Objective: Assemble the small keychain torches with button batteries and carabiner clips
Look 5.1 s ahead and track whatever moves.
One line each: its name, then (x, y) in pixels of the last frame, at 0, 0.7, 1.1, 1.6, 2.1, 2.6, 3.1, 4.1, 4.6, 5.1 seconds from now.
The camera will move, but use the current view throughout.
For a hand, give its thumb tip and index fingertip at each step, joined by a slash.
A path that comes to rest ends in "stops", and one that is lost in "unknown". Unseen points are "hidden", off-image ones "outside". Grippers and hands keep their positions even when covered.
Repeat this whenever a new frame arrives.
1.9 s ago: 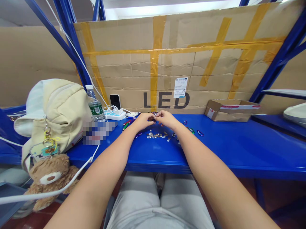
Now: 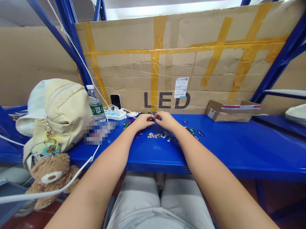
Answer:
blue-violet keychain torch: (139, 135) (139, 135) (139, 135) (157, 115) (155, 115) (157, 115) (159, 127) (164, 130) stops
left hand: (154, 123)/(156, 120) (148, 121)/(153, 117) (151, 120)/(151, 116) (153, 120)/(154, 117) (154, 121)/(156, 119) stops
right hand: (157, 120)/(154, 120) (147, 130)/(144, 131) (144, 135)/(144, 134) (158, 110)/(159, 111) (155, 115)/(156, 118) (156, 115)/(161, 119) (157, 124)/(158, 125) (177, 126)/(180, 126) (179, 130)/(182, 129) (167, 116)/(168, 119)

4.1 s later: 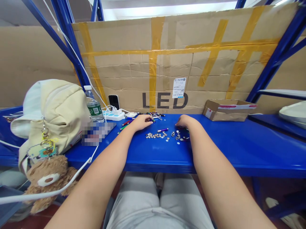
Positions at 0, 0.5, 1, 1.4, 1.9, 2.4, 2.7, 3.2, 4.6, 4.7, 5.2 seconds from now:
purple keychain torch: (149, 120) (149, 120) (149, 119) (153, 118) (154, 117) stops
left hand: (153, 123)/(154, 120) (153, 123)/(154, 121) (153, 123)/(155, 120) (155, 122)/(157, 116) (156, 120)/(157, 113) (155, 121)/(158, 116) (154, 120)/(156, 116) (154, 121)/(155, 116) (155, 117)/(157, 116) stops
right hand: (176, 126)/(178, 126) (177, 130)/(180, 129) (166, 116)/(166, 119) (159, 117)/(160, 122) (158, 116)/(159, 122) (157, 116)/(157, 123) (155, 115)/(155, 121) (157, 122)/(156, 121) (155, 122)/(154, 123) (155, 121)/(154, 123) (157, 117)/(157, 120)

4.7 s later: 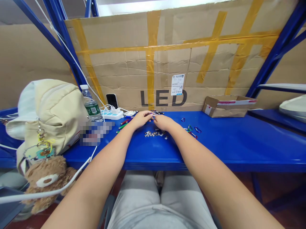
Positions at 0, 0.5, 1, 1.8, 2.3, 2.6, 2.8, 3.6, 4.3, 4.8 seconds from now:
red carabiner clip: hidden hidden hidden hidden (171, 121) (168, 113) (164, 113) (158, 114) (159, 111) (160, 111)
right hand: (153, 119)/(153, 121) (155, 116)/(155, 118) (158, 115)/(159, 118) (172, 131)/(174, 128) (169, 128)/(171, 127) (160, 118)/(165, 118) (156, 116)/(163, 116) (154, 118)/(153, 116) (154, 111)/(153, 114) (155, 112)/(157, 116)

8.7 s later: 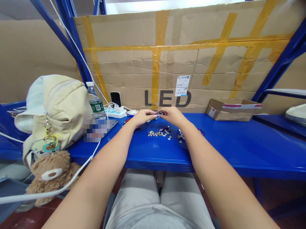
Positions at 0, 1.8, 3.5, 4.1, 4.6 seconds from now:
red carabiner clip: (163, 113) (175, 123) (175, 123) (174, 122) (164, 116)
left hand: (157, 116)/(157, 114) (158, 118)/(158, 117) (160, 122)/(160, 121) (160, 121)/(160, 120) (160, 114)/(160, 114)
right hand: (160, 116)/(156, 114) (180, 117)/(181, 112) (175, 122)/(178, 121) (172, 121)/(176, 124) (161, 112)/(161, 115)

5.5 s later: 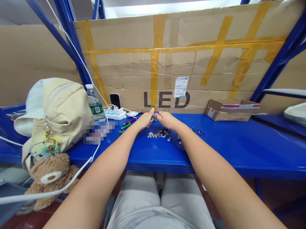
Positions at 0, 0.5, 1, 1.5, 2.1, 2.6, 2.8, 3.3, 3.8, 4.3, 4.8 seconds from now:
purple keychain torch: (155, 114) (153, 115) (145, 119) (144, 117) hidden hidden hidden hidden hidden hidden hidden
dark blue keychain torch: hidden hidden hidden hidden (145, 119) (149, 120) (150, 122) (152, 122) stops
left hand: (154, 107)/(154, 120) (153, 106)/(151, 119) (146, 112)/(148, 114) (145, 109)/(147, 109) (147, 123)/(147, 122) (152, 125)/(151, 123) (152, 127)/(151, 125) (153, 126)/(151, 125) (153, 127)/(153, 125) stops
right hand: (154, 114)/(155, 120) (154, 117)/(154, 121) (161, 118)/(162, 122) (158, 122)/(160, 124) (156, 133)/(154, 132) (153, 134)/(150, 134) (153, 136)/(151, 136) (156, 126)/(158, 129) (160, 120)/(158, 122) (158, 122)/(156, 121) (156, 118)/(154, 119)

